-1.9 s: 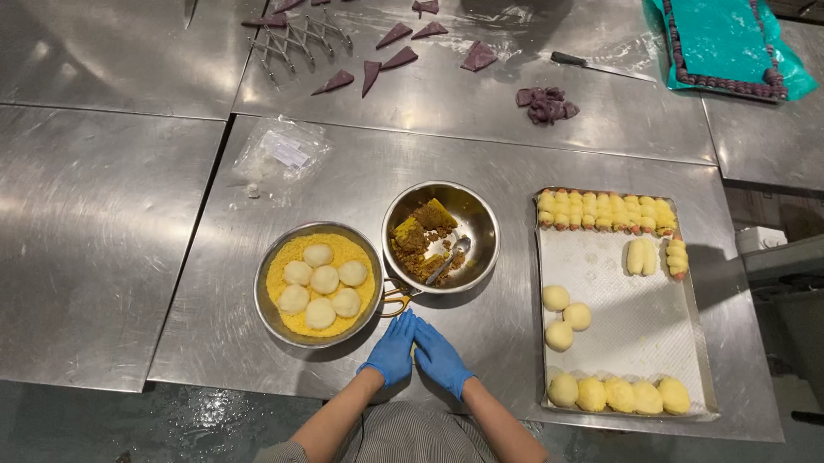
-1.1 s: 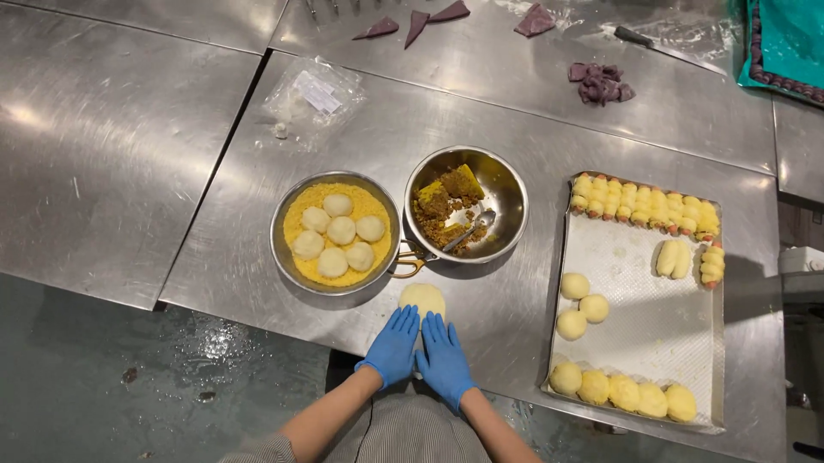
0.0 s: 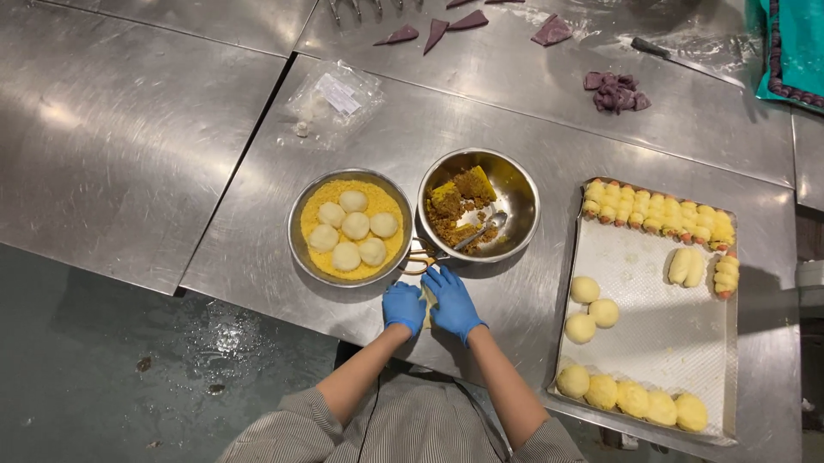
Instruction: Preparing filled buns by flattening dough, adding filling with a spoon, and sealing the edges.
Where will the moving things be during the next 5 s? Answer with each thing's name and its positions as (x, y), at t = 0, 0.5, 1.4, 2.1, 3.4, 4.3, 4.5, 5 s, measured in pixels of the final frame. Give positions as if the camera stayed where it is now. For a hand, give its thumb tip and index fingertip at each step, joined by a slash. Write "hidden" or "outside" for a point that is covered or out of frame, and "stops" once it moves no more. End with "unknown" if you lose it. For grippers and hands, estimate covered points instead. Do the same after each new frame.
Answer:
flattened dough piece / filled bun: (427, 302) (460, 285) (454, 272) (410, 300) (437, 258) (435, 257) (436, 256) (429, 258)
left hand: (424, 300)/(417, 298) (418, 264)/(462, 257) (442, 268)/(454, 254) (398, 304)/(411, 285) (428, 264)/(442, 246) (427, 263)/(440, 243) (427, 262)/(441, 244) (419, 252)/(434, 242)
right hand: (432, 306)/(424, 280) (473, 267)/(471, 255) (485, 214)/(484, 218) (490, 209)/(491, 208) (479, 261)/(482, 245) (483, 255)/(477, 242) (486, 259)/(474, 243) (494, 246)/(486, 241)

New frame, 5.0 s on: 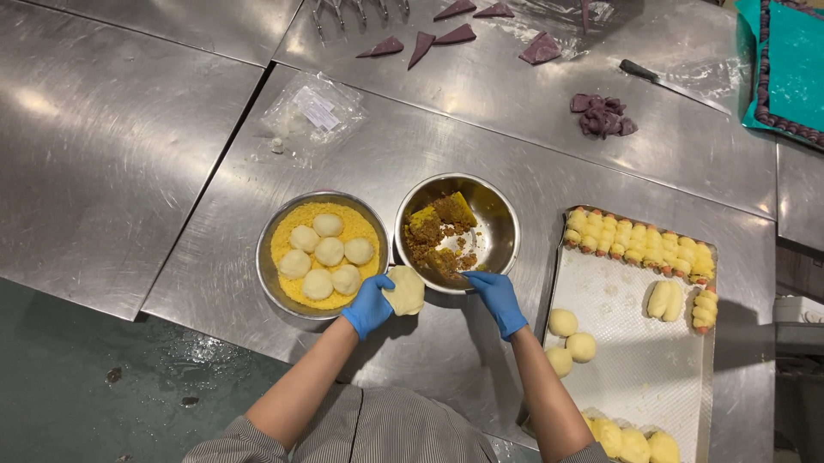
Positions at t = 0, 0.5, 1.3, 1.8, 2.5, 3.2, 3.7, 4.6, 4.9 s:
flattened dough piece / filled bun: (403, 291) (426, 245) (432, 240) (401, 239) (398, 287) (402, 305) (405, 320) (416, 323) (419, 327)
metal spoon: (456, 273) (453, 241) (459, 244) (474, 256) (462, 274) stops
left hand: (392, 286)/(409, 273) (403, 239)/(426, 228) (414, 231)/(429, 221) (386, 228)/(400, 213) (389, 279)/(397, 249) (398, 309)/(396, 270) (399, 324)/(405, 272) (396, 309)/(419, 299) (411, 327)/(425, 305)
right hand: (471, 278)/(463, 272) (474, 278)/(469, 256) (466, 286)/(468, 264) (480, 266)/(481, 246) (431, 300)/(434, 295) (432, 318)/(437, 306) (432, 325)/(444, 287) (429, 338)/(432, 315) (413, 348)/(407, 335)

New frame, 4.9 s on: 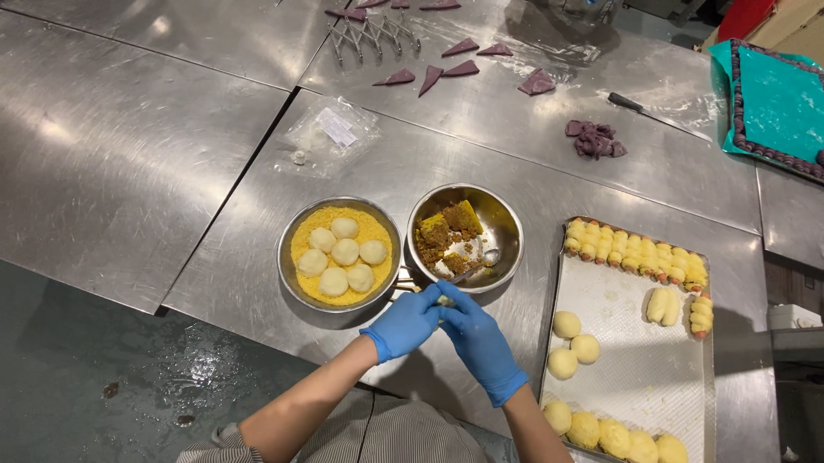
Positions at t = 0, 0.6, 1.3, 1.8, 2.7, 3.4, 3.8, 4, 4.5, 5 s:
flattened dough piece / filled bun: (444, 305) (445, 311) (448, 304) (447, 316) (441, 317) (449, 303) (445, 275) (441, 268) (436, 270) (384, 304)
left hand: (437, 307)/(448, 290) (442, 301)/(444, 294) (443, 284)/(445, 259) (442, 282)/(464, 275) (442, 273)/(458, 284) (443, 279)/(463, 281) (434, 273)/(440, 263) (425, 262)/(432, 247) (423, 263)/(432, 242) (354, 252)/(386, 234)
right hand: (440, 322)/(435, 308) (450, 316)/(447, 301) (462, 308)/(463, 298) (452, 305)/(451, 299) (441, 328)/(438, 294) (457, 305)/(451, 279) (443, 309)/(448, 273) (458, 313)/(469, 266) (453, 294)/(437, 277) (367, 299)/(364, 266)

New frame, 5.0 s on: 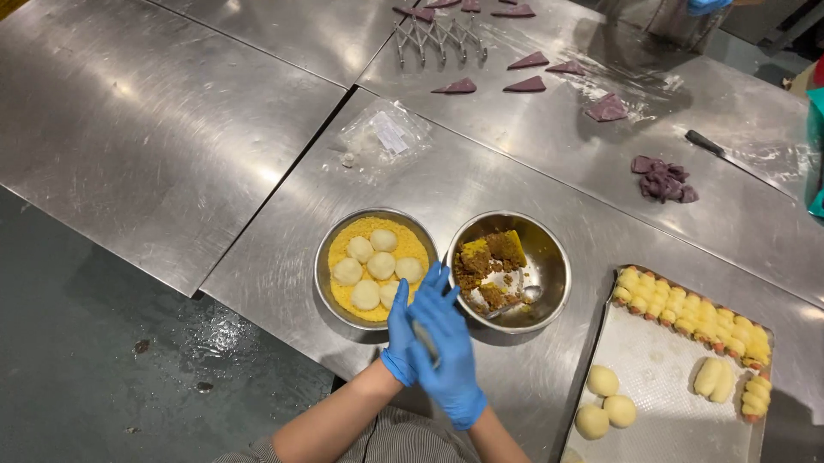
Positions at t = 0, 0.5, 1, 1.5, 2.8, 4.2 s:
flattened dough piece / filled bun: (424, 340) (406, 271) (519, 362) stops
steel bowl of yellow crumbs: (376, 269) (376, 269) (385, 269) (386, 340) (499, 393) (499, 393)
round dough bun: (408, 269) (408, 269) (408, 269) (408, 269) (522, 399) (521, 405)
round dough bun: (359, 248) (359, 248) (359, 248) (359, 248) (486, 380) (480, 372)
left hand: (401, 281)/(434, 263) (368, 235)/(374, 230) (339, 239)/(337, 240) (339, 305)/(336, 303) (517, 433)/(519, 389) (517, 423)/(509, 387)
right hand: (411, 339)/(413, 303) (399, 239)/(390, 230) (442, 260)/(447, 256) (450, 367)/(454, 371) (528, 398)/(521, 383) (517, 423)/(523, 395)

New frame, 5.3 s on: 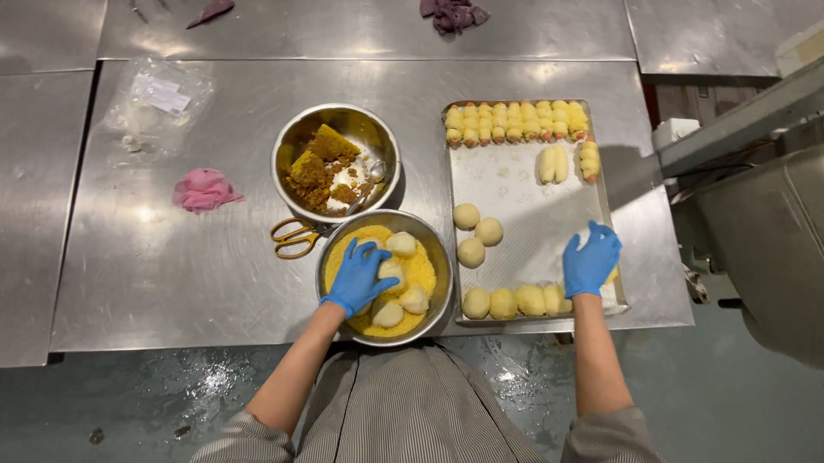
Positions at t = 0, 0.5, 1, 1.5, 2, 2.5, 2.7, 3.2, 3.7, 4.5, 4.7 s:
flattened dough piece / filled bun: (402, 243) (402, 243) (402, 243) (402, 243) (402, 243) (402, 243) (402, 243) (402, 243) (402, 243) (389, 241) (388, 254)
round dough bun: (390, 274) (386, 270) (381, 271) (371, 279) (375, 276) (441, 276) (507, 270) (488, 266) (480, 268) (467, 272) (467, 272)
round dough bun: hidden (335, 277) (336, 275) hidden hidden hidden hidden hidden (351, 265) hidden hidden
plain dough ball: (471, 252) (471, 252) (471, 252) (471, 252) (471, 252) (473, 247) (476, 250) (478, 235) (465, 235) stops
left hand: (396, 281)/(389, 255) (339, 284)/(332, 264) (338, 281)/(330, 261) (328, 279)/(326, 259) (359, 257)/(350, 233) (478, 224)/(471, 218) (478, 247)/(472, 245) (476, 227)/(482, 222) (340, 226)/(331, 219) (357, 255)/(360, 238) (358, 254)/(355, 237)
right hand: (576, 236)/(591, 222) (380, 282)/(390, 265) (371, 288)/(379, 261) (365, 297)/(375, 275) (371, 286)/(372, 269) (445, 267)/(440, 254) (507, 265)/(507, 256) (488, 265)/(497, 248) (460, 254)/(467, 235) (391, 246)/(388, 223) (385, 268)/(382, 238)

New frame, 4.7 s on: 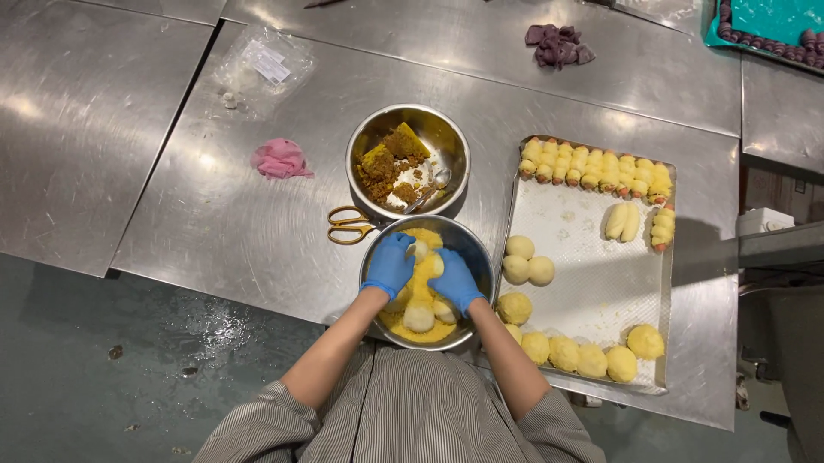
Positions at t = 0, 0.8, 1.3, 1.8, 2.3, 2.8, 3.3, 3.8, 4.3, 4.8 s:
flattened dough piece / filled bun: (433, 265) (432, 274) (488, 268) (449, 267) (442, 261) (440, 283) (443, 280) (540, 310) (540, 317) (540, 317)
round dough bun: (417, 251) (418, 254) (418, 254) (418, 254) (420, 256) (421, 257) (432, 263) (435, 259) (435, 259) (428, 261)
left hand: (411, 258)/(413, 241) (393, 270)/(396, 252) (426, 255)/(416, 244) (407, 267)/(407, 261) (419, 269)/(429, 259) (409, 257)/(415, 246) (420, 268)/(432, 249) (413, 252)/(412, 242) (418, 289)/(412, 258) (421, 260)/(426, 248)
right hand: (431, 279)/(436, 250) (424, 282)/(435, 263) (478, 277)/(492, 258) (438, 282)/(447, 267) (444, 272)/(446, 256) (442, 271)/(452, 261) (434, 290)/(442, 269) (545, 305)/(556, 296) (435, 277)/(453, 262) (442, 275)/(448, 263)

